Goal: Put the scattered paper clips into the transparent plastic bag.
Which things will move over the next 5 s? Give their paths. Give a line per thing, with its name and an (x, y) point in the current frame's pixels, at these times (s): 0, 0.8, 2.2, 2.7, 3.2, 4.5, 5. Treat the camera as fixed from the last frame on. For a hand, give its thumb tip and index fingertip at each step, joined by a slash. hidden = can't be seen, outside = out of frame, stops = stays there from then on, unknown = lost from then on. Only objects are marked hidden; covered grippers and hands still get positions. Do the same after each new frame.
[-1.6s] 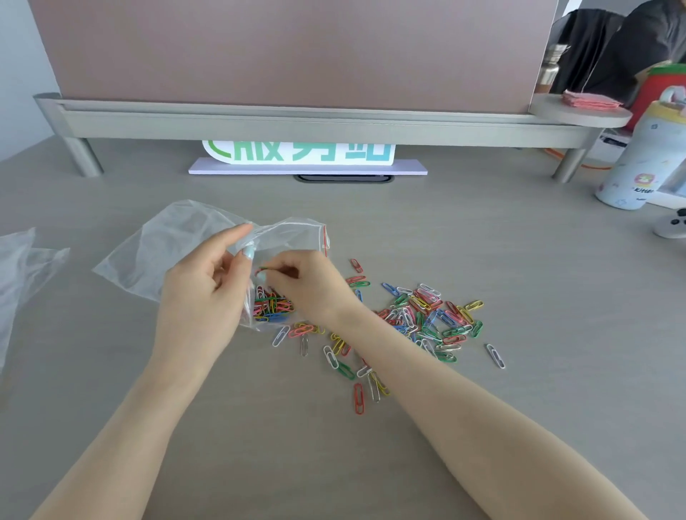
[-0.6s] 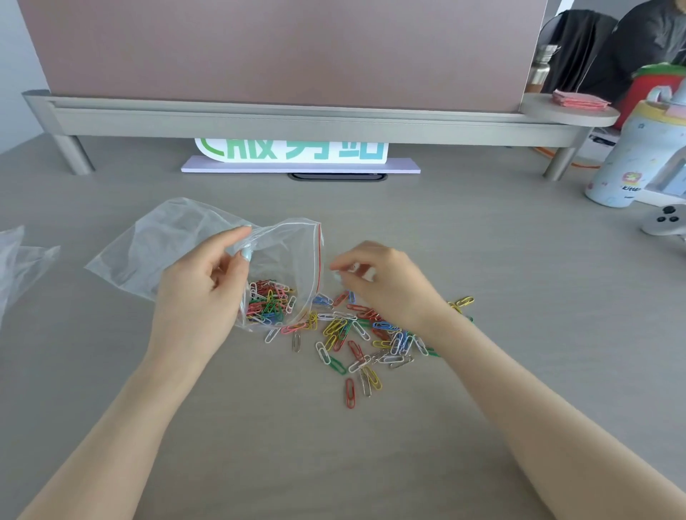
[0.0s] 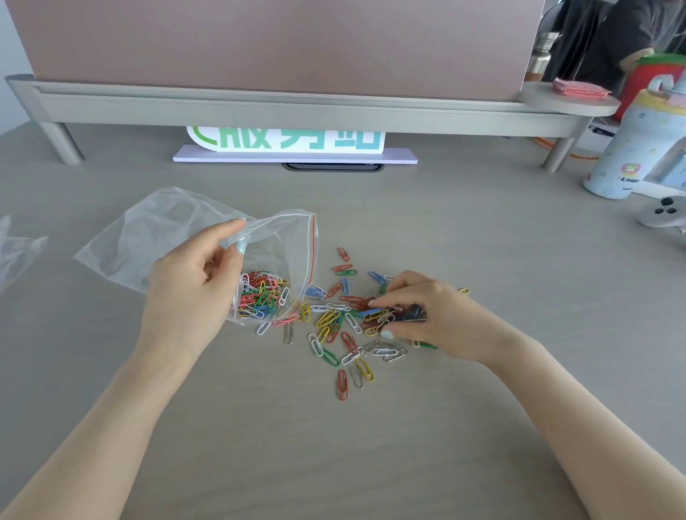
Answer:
transparent zip bag with red stripe: (211, 248) (212, 248) (195, 249) (196, 248) (201, 251) (210, 249) (210, 250)
bunch of paper clips (yellow, green, blue): (388, 315) (388, 315) (262, 248) hidden hidden hidden hidden
left hand: (232, 249)/(251, 217) (235, 250)/(253, 219) (222, 242)/(239, 209) (224, 240)/(241, 207) (235, 247)/(249, 215) stops
right hand: (382, 328)/(364, 304) (382, 324)/(377, 318) (273, 249)/(264, 248) (260, 259)/(252, 261) (330, 258)/(315, 258) (338, 316)/(327, 316) (352, 305)/(340, 307)

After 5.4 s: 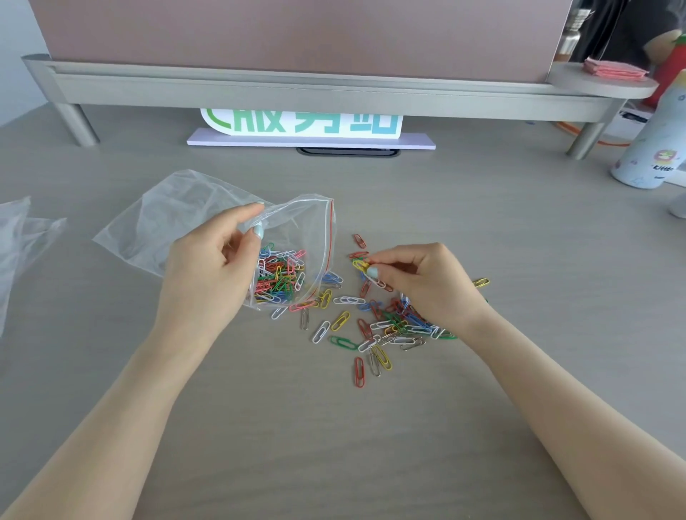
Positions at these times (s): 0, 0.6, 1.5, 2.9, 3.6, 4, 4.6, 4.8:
transparent zip bag with red stripe: (225, 232) (215, 229) (226, 223) (240, 225) (248, 226) stops
bunch of paper clips (yellow, white, red): (367, 269) (259, 229) hidden hidden hidden hidden hidden hidden
left hand: (250, 232)/(267, 202) (263, 230)/(244, 171) (192, 205)/(202, 165) (239, 231)/(261, 199) (247, 235)/(269, 202) (248, 235)/(270, 203) (252, 238)/(275, 208) (252, 238)/(275, 208)
right hand: (371, 268)/(360, 260) (268, 231)/(259, 233) (358, 226)/(336, 228) (349, 291)/(336, 267) (372, 320)/(358, 288) (376, 310)/(363, 304) (378, 298)/(369, 306) (380, 294)/(371, 302)

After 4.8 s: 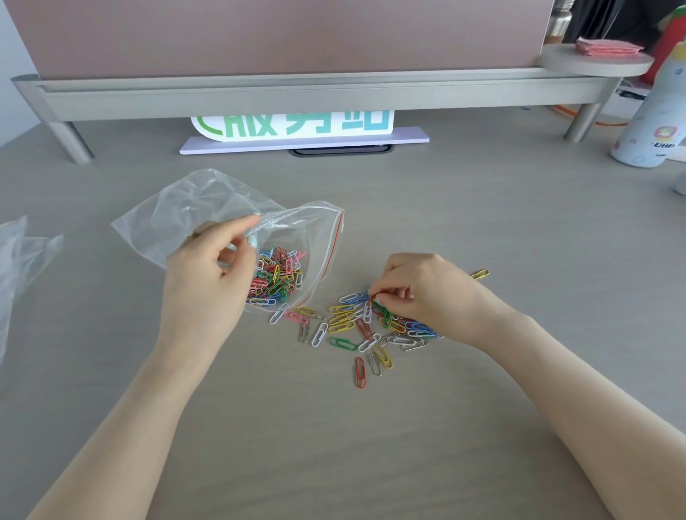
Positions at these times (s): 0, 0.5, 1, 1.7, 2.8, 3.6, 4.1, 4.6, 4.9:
bunch of mostly red paper clips: (379, 298) (380, 268) (271, 245) hidden hidden hidden hidden hidden hidden
bunch of paper clips (white, green): hidden hidden hidden hidden hidden (385, 303) (384, 303) (385, 300) (387, 287)
left hand: (245, 244)/(265, 212) (239, 241)/(262, 208) (234, 234)/(254, 203) (237, 236)/(257, 205) (220, 232)/(241, 201) (230, 233)/(254, 202) (233, 236)/(256, 203) (234, 235)/(257, 204) (239, 235)/(254, 201)
right hand: (378, 293)/(369, 301) (379, 259)/(371, 267) (283, 244)/(284, 257) (291, 259)/(298, 272) (357, 329)/(331, 320) (361, 307)/(354, 287) (379, 309)/(372, 307) (386, 300)/(390, 317) (383, 290)/(378, 293)

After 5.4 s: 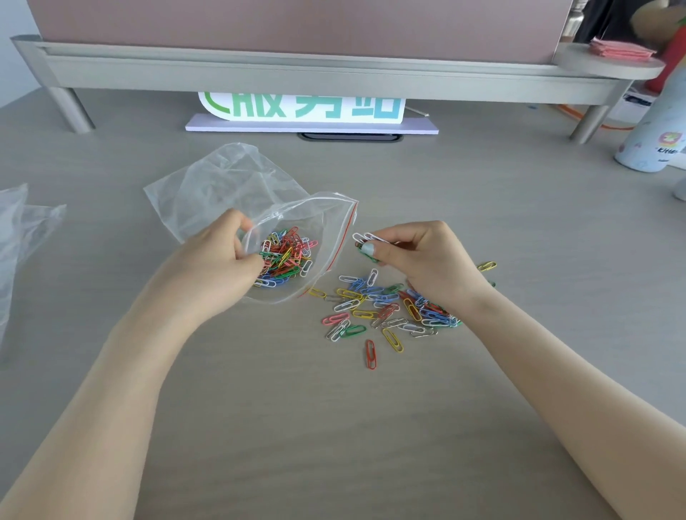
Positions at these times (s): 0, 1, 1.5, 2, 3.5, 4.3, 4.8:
transparent zip bag with red stripe: (257, 217) (242, 204) (256, 206) (260, 206) (258, 204) (249, 200) (242, 201)
bunch of paper clips (yellow, blue, pink): hidden hidden (443, 261) (441, 261) (425, 271) (364, 226) (296, 225)
left hand: (249, 256)/(258, 235) (271, 213)/(268, 181) (278, 232)/(285, 196) (275, 232)/(285, 200) (277, 227)/(286, 197) (265, 223)/(288, 203) (278, 222)/(289, 191)
right hand: (361, 242)/(354, 246) (327, 207)/(312, 214) (490, 239)/(457, 235) (460, 258)/(426, 248) (422, 275)/(418, 276) (352, 226)/(346, 225) (289, 234)/(294, 248)

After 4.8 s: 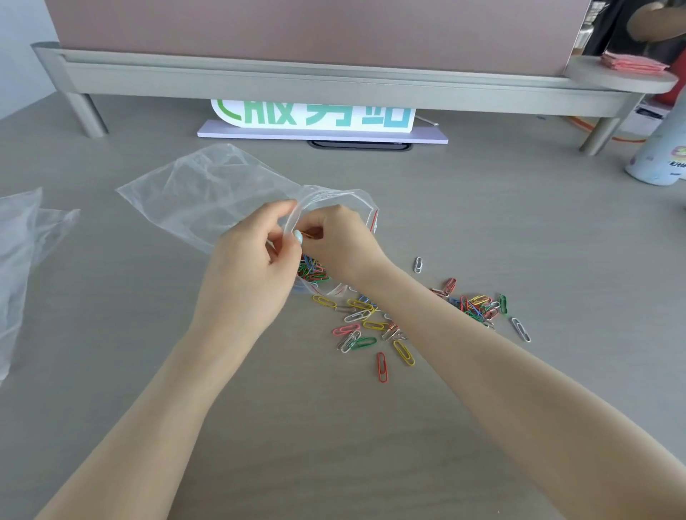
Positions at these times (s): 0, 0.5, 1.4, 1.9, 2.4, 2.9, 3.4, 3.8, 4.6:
transparent zip bag with red stripe: (257, 210) (259, 213) (270, 215) (270, 215) (268, 213) (269, 215) (270, 214) (263, 211) (259, 209)
bunch of paper clips (red, blue, white): hidden hidden (416, 306) (410, 305) (401, 302) (401, 301) (404, 297) (401, 255) (298, 237)
left hand: (292, 232)/(304, 201) (298, 236)/(307, 208) (288, 239)/(301, 212) (292, 241)/(308, 215) (293, 240)/(308, 215) (293, 241)/(311, 216) (291, 239)/(308, 213) (288, 235)/(305, 211) (282, 227)/(295, 200)
right hand: (300, 243)/(306, 258) (297, 252)/(294, 258) (396, 332)/(390, 303) (402, 307)/(386, 299) (394, 305)/(388, 298) (399, 308)/(397, 306) (406, 297)/(409, 301) (399, 256)/(400, 255) (303, 231)/(297, 231)

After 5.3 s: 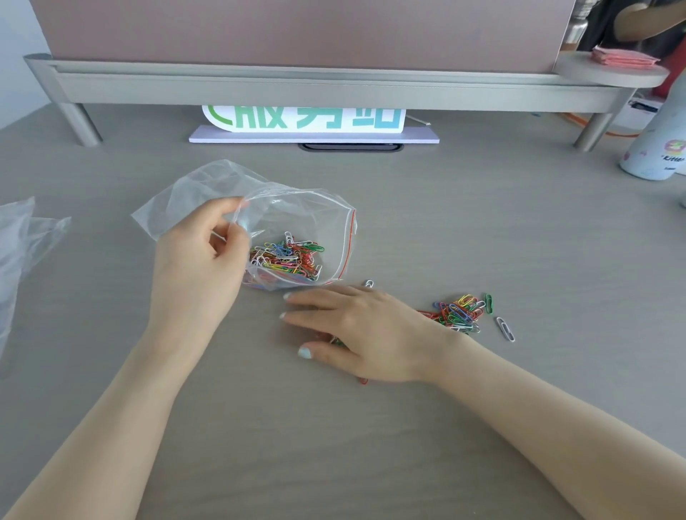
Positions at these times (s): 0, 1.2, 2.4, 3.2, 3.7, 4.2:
transparent zip bag with red stripe: (255, 222) (255, 219) (242, 217) (239, 215) (240, 217) (256, 223)
bunch of paper clips (yellow, white): hidden (372, 306) (373, 254) (293, 236) hidden hidden
left hand: (234, 228)/(253, 198) (249, 233)/(275, 206) (257, 234)/(274, 210) (260, 230)/(278, 211) (260, 232)/(277, 212) (243, 232)/(263, 205)
right hand: (300, 344)/(286, 316) (368, 313)/(355, 309) (370, 258)/(361, 255) (302, 237)/(285, 237) (326, 239)/(311, 243) (366, 333)/(347, 302)

